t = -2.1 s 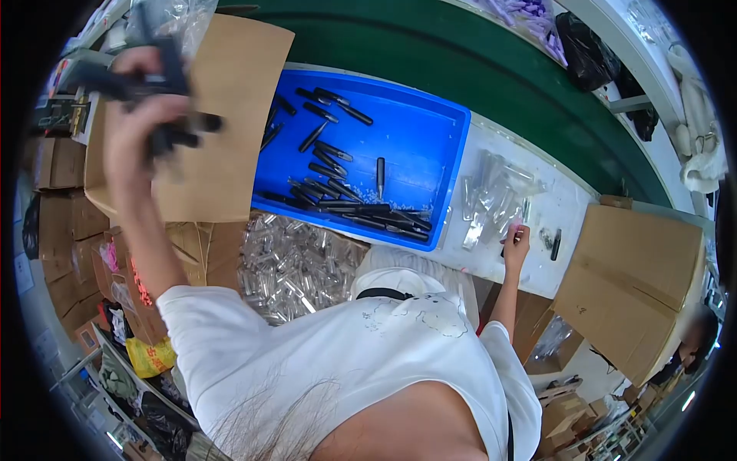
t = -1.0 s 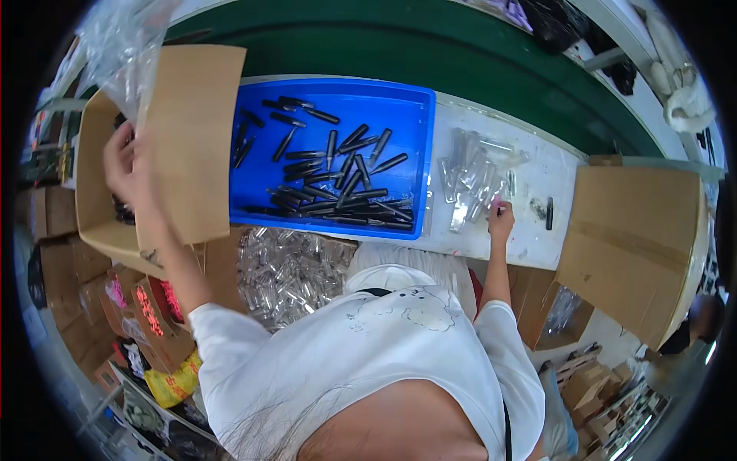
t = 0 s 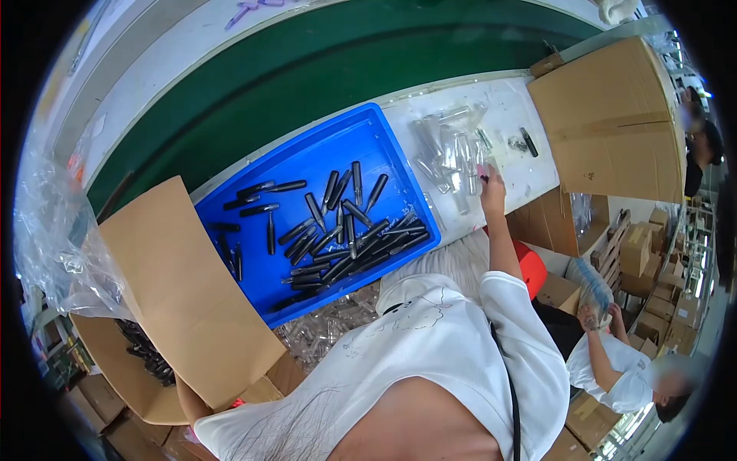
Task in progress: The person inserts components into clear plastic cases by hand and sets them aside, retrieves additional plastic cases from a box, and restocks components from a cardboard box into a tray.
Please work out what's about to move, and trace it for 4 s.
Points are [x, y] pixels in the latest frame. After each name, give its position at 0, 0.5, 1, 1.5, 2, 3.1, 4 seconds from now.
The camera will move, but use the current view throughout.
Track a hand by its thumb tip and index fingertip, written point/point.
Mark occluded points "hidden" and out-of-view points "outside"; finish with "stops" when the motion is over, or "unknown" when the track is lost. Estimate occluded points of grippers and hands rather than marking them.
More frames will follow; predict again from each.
pink-tipped black component: [483, 175] [489, 166] [487, 166] [485, 166] [490, 164] [451, 205] [451, 205]
left hand: [169, 313]/[167, 315] [170, 314]/[168, 315] [172, 324]/[170, 324] [165, 328]/[165, 324] [107, 387]/[93, 374] [214, 377]/[199, 378] [245, 383]/[231, 394]

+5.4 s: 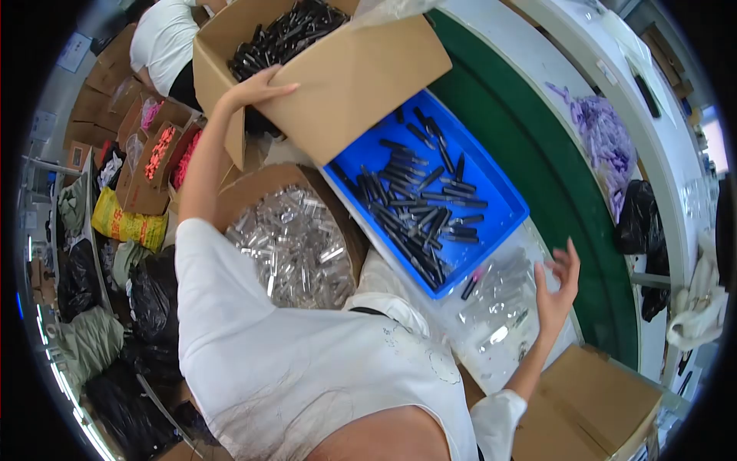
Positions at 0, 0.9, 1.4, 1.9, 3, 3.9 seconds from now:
bunch of black pen-shaped components: hidden [303, 39] [302, 19] outside hidden hidden
left hand: [293, 88]/[288, 69] [276, 47]/[255, 65] [298, 3]/[297, 15] outside [280, 8]/[281, 14] [352, 58]/[348, 73]
right hand: [539, 265]/[569, 241] [323, 10]/[348, 27] outside/[303, 10] outside outside [416, 80]/[419, 73]

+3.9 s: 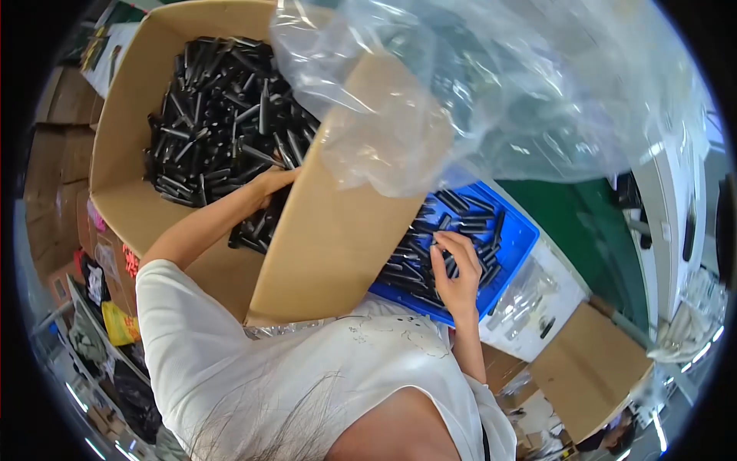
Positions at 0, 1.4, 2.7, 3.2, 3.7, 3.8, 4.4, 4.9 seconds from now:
bunch of black pen-shaped components: [288, 156] [484, 273] hidden hidden hidden hidden hidden hidden
bunch of black pen-shaped components: hidden hidden [262, 123] [234, 139] [177, 344] [351, 413] [480, 272] [483, 249]
left hand: [313, 174]/[310, 173] [482, 283]/[455, 244] [236, 134]/[233, 156] [185, 117]/[210, 119] unknown
right hand: [437, 249]/[439, 237] [531, 308]/[532, 302] [234, 91]/[276, 75] [182, 120]/[202, 132] unknown

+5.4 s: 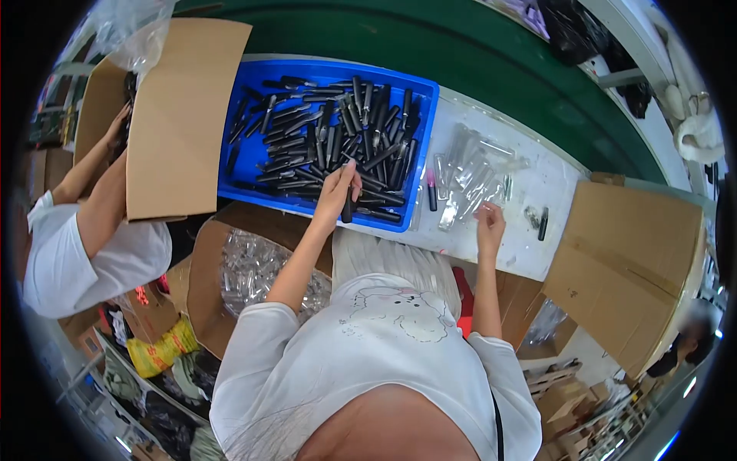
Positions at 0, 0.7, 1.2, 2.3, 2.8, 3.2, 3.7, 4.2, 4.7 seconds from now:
black pen-shaped component: [347, 198] [473, 227] [587, 257] [621, 283] [600, 252] [572, 200] [569, 109] [576, 112] [576, 112]
clear plastic case: hidden [516, 174] [559, 272] [595, 267] [561, 238] [538, 206] [561, 110] [567, 115] [567, 115]
black pen-shaped component: hidden hidden hidden hidden hidden hidden hidden [438, 100] [458, 127]
clear plastic case: hidden hidden hidden hidden hidden hidden [516, 187] [466, 208] [428, 190]
left hand: [353, 166]/[359, 189] [452, 199]/[450, 184] [543, 282]/[528, 273] [569, 245]/[557, 200] [532, 228]/[531, 193] [516, 204]/[515, 172] [484, 173]/[481, 163] [438, 207]/[435, 195] [391, 184]/[387, 166]
right hand: [481, 208]/[483, 204] [494, 177]/[503, 160] [534, 248]/[527, 227] [559, 272]/[569, 244] [539, 250]/[540, 221] [525, 228]/[526, 202] [556, 119]/[561, 112] [437, 113]/[438, 112] [457, 133]/[460, 128]

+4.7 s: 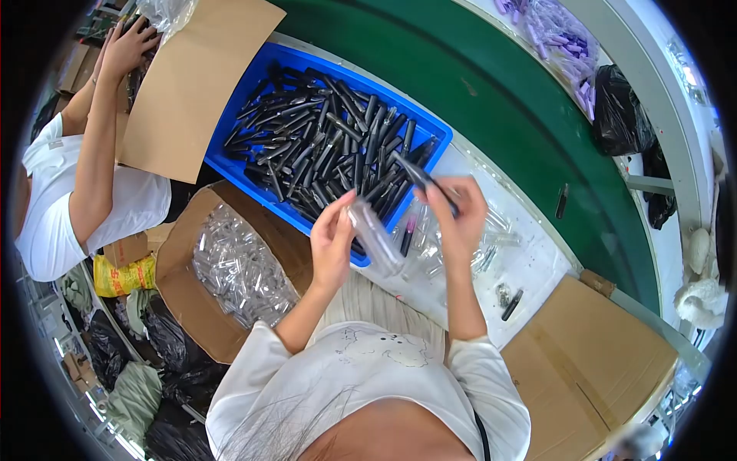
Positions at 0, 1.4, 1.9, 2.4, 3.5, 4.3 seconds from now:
black pen-shaped component: [426, 183] [488, 257] [493, 252] [490, 257] [565, 205] [565, 205]
clear plastic case: [375, 236] [481, 254] [486, 253] [484, 256] [566, 204] [566, 204]
black pen-shaped component: hidden hidden hidden hidden [401, 142] [480, 237]
clear plastic case: hidden hidden hidden hidden [395, 244] [471, 226]
left hand: [346, 215]/[353, 195] [519, 247]/[525, 219] [521, 228]/[526, 210] [514, 226]/[519, 212] [374, 209]/[388, 200] [456, 208]/[461, 194]
right hand: [430, 188]/[437, 182] [509, 266]/[530, 242] [524, 252]/[533, 236] [511, 252]/[524, 238] [398, 139]/[401, 135] [474, 261]/[495, 230]

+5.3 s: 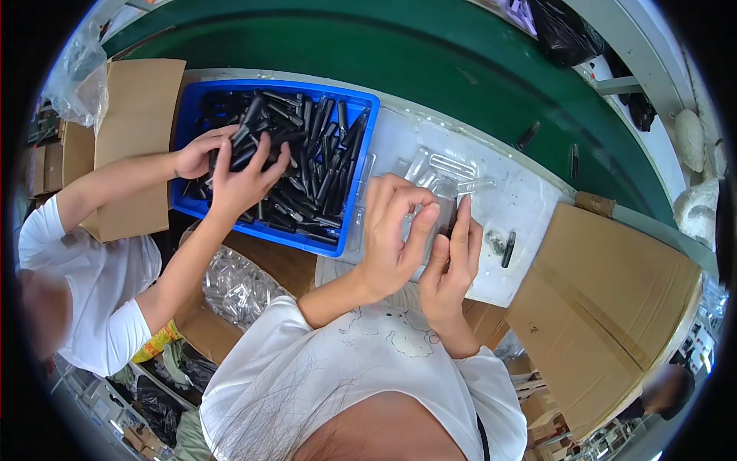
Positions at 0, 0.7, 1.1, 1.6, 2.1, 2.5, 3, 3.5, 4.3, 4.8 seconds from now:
pink-tipped black component: hidden hidden hidden hidden hidden [376, 216] [376, 216] [365, 213] [400, 252] [451, 204]
black pen-shaped component: [453, 221] [474, 216] [480, 222] [476, 227] [480, 209] [503, 110] [524, 136] stops
clear plastic case: [439, 225] [476, 208] [479, 216] [471, 225] [472, 210] [503, 107] [524, 134] stops
clear plastic case: hidden [428, 197] [435, 216] [435, 208] [441, 198] [357, 190] [295, 255] [310, 283] [364, 259] [418, 233]
left hand: [431, 210]/[425, 200] [401, 162]/[421, 163] [473, 217]/[471, 207] [473, 214]/[476, 208] [468, 195]/[467, 192] [379, 171]/[379, 172] [278, 232]/[283, 236] [286, 266]/[293, 267] [374, 242]/[380, 241] [419, 209]/[423, 204]
right hand: [440, 237]/[462, 201] [479, 224]/[495, 190] [480, 235]/[499, 199] [476, 239]/[490, 203] [477, 220]/[487, 185] [505, 121]/[513, 103] [376, 141]/[377, 139] [359, 227]/[371, 223] [407, 274]/[416, 251] [440, 213]/[469, 187]

